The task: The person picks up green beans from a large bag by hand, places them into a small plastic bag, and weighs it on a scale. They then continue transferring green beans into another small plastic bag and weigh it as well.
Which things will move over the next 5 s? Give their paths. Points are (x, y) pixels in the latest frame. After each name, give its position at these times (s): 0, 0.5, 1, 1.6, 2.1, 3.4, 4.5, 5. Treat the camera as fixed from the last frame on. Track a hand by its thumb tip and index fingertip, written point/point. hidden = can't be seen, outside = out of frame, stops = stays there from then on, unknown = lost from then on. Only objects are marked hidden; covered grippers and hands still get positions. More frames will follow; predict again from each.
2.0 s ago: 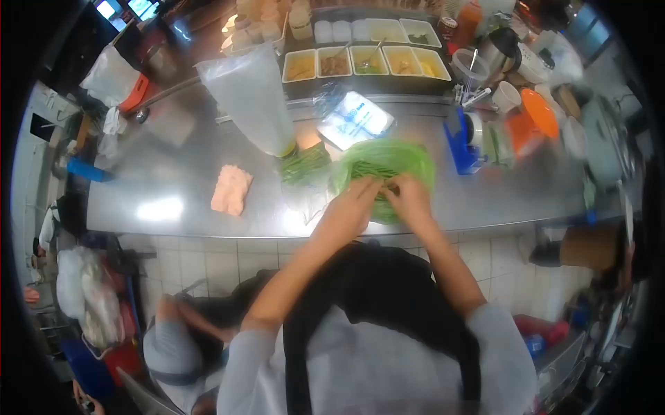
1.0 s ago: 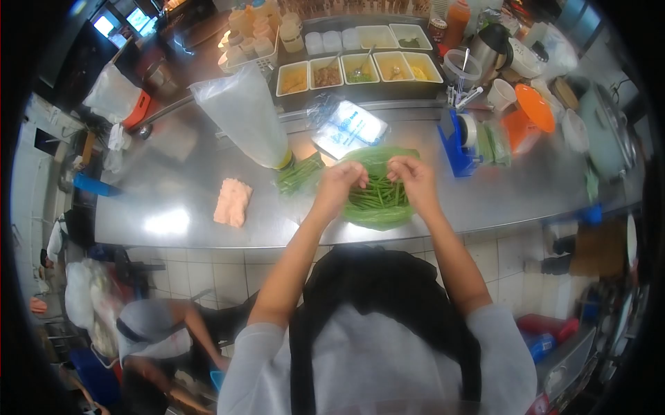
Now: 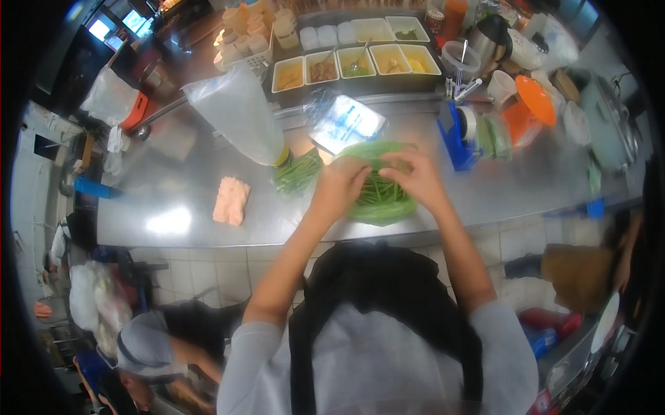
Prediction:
handful of green beans: (397, 168) (375, 186) (379, 181) (375, 177) (375, 172) (373, 174) (390, 173) (375, 172)
left hand: (365, 171)/(366, 167) (360, 179)/(360, 183) (369, 175)/(371, 168) (354, 179)/(354, 175) (352, 170)/(353, 172) (349, 170)/(351, 170) (351, 178)/(355, 171) (353, 172)/(352, 170)
right hand: (387, 167)/(389, 157) (371, 182)/(368, 177) (381, 159)/(380, 157) (374, 177)/(372, 173) (372, 175)/(368, 167) (378, 172)/(368, 163) (391, 149)/(387, 149) (362, 176)/(362, 169)

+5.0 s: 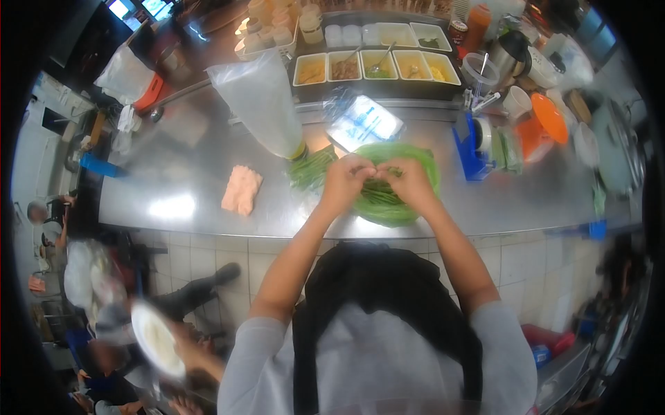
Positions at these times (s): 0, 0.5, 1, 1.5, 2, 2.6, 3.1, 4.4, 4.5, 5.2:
handful of green beans: (392, 173) (417, 165) (392, 178) (384, 180) (413, 160) (404, 172) (387, 184) (418, 194) (415, 209) (297, 177)
left hand: (371, 171)/(370, 170) (382, 173)/(382, 171) (371, 165)/(375, 165) (363, 179)/(366, 175) (373, 174)/(376, 171) (365, 191)/(366, 189) (369, 185)/(367, 179) (377, 187)/(384, 174) (363, 193)/(370, 177) (286, 193)/(281, 161)
right hand: (379, 176)/(379, 170) (402, 151)/(401, 151) (389, 155)/(386, 156) (385, 177)/(379, 174) (394, 156)/(395, 151) (393, 166)/(391, 164) (382, 185)/(381, 178) (417, 169)/(412, 175) (416, 183)/(410, 188) (304, 181)/(294, 176)

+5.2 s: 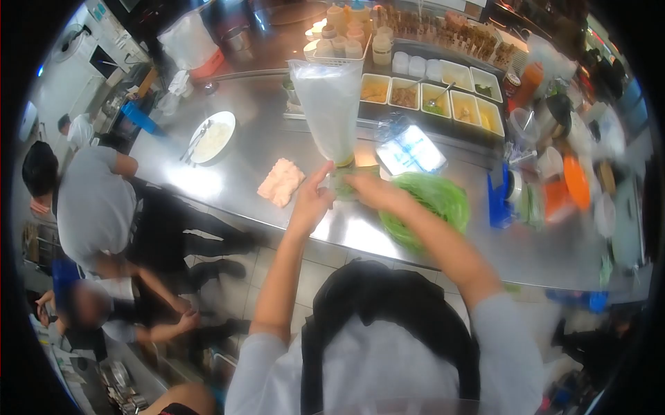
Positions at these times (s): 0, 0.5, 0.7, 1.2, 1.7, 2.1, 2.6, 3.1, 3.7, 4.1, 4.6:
handful of green beans: hidden hidden hidden hidden hidden hidden hidden (429, 198) (434, 185) (459, 179) (469, 187)
left hand: (332, 196)/(335, 165) (333, 179)/(340, 167) (328, 179)/(326, 172) (327, 176)/(324, 165) (320, 170)/(324, 161) (320, 169)/(324, 159) (410, 191)/(417, 184) (414, 195)/(413, 192) (428, 180)/(427, 183) (441, 180)/(441, 179) (432, 196)/(431, 195)
right hand: (349, 189)/(340, 182) (373, 168)/(378, 163) (363, 166)/(360, 167) (360, 162)/(361, 162) (363, 158)/(358, 155) (379, 151)/(375, 151) (454, 198)/(449, 179) (434, 199)/(428, 196) (437, 185)/(434, 182) (469, 170)/(465, 166) (474, 178)/(473, 172)

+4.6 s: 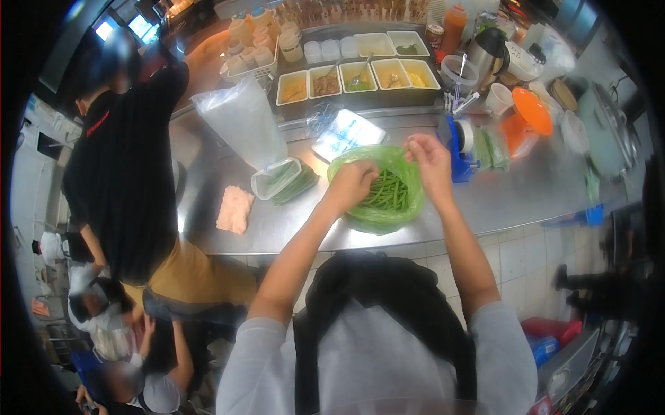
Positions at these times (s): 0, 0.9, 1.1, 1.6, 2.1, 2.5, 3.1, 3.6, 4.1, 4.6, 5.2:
handful of green beans: (409, 155) (382, 185) (383, 183) (399, 159) (403, 185) (380, 189) (388, 172) (380, 181) (394, 172) (378, 170) (404, 161)
left hand: (375, 177)/(374, 175) (355, 188)/(359, 181) (350, 183)/(353, 177) (368, 186)/(370, 171) (376, 187)/(377, 180) (357, 191)/(360, 189) (355, 162)/(358, 159) (371, 183)/(373, 181) (357, 179)/(355, 178) (356, 163)/(359, 165) (369, 177)/(370, 172)
right hand: (411, 144)/(409, 138) (379, 184)/(379, 182) (381, 176)/(380, 172) (388, 160)/(388, 158) (397, 164)/(398, 161) (378, 193)/(372, 184) (368, 173)/(375, 173) (379, 155)/(377, 163) (380, 170)/(380, 168) (379, 172)/(366, 160) (388, 152)/(390, 147)

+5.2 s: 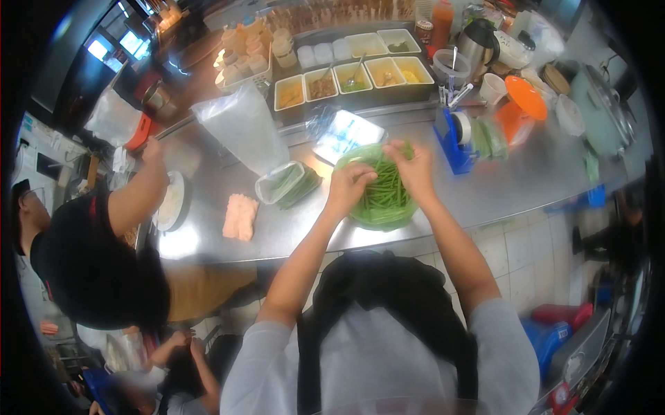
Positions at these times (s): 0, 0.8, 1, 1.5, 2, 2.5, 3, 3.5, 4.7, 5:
handful of green beans: (405, 156) (402, 173) (381, 174) (408, 150) (396, 175) (369, 180) (395, 161) (392, 170) (409, 150) (389, 171)
left hand: (372, 174)/(372, 169) (358, 184)/(357, 184) (360, 176)/(360, 175) (369, 177)/(367, 174) (371, 192)/(366, 187) (346, 175)/(343, 175) (361, 161)/(367, 161) (376, 169)/(380, 168) (370, 175)/(367, 168) (376, 161)/(377, 161)
right hand: (388, 148)/(390, 143) (390, 156)/(384, 156) (381, 175)/(375, 169) (386, 150)/(387, 148) (385, 154)/(381, 155) (372, 182)/(355, 171) (378, 156)/(378, 150) (390, 148)/(388, 150) (387, 145)/(388, 145) (390, 143)/(387, 151)

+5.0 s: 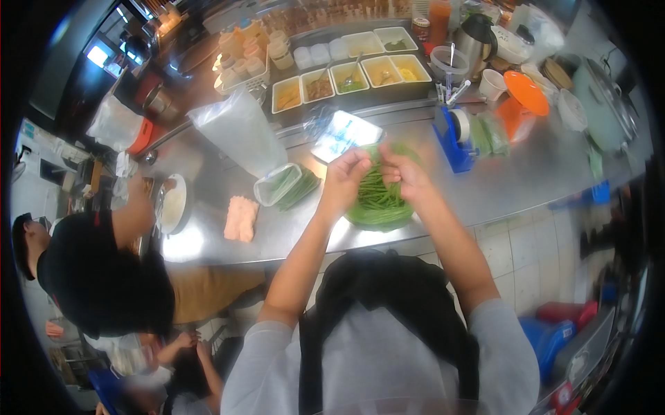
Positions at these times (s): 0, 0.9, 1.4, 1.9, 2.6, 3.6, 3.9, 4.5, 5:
handful of green beans: (384, 171) (388, 169) (379, 175) (412, 150) (417, 156) (374, 168) (409, 149) (401, 172) (378, 174)
left hand: (370, 162)/(372, 162) (381, 164)/(378, 163) (354, 174)/(356, 167) (372, 173)/(374, 174) (388, 177)/(387, 170) (354, 165)/(356, 163) (363, 185)/(361, 174) (368, 167)/(372, 161) (365, 177)/(367, 174)
right hand: (385, 143)/(382, 151) (381, 180)/(381, 169) (378, 186)/(379, 175) (393, 150)/(396, 145) (405, 148)/(403, 155) (360, 169)/(365, 164) (390, 145)/(392, 144) (395, 146)/(389, 147) (390, 182)/(380, 171)

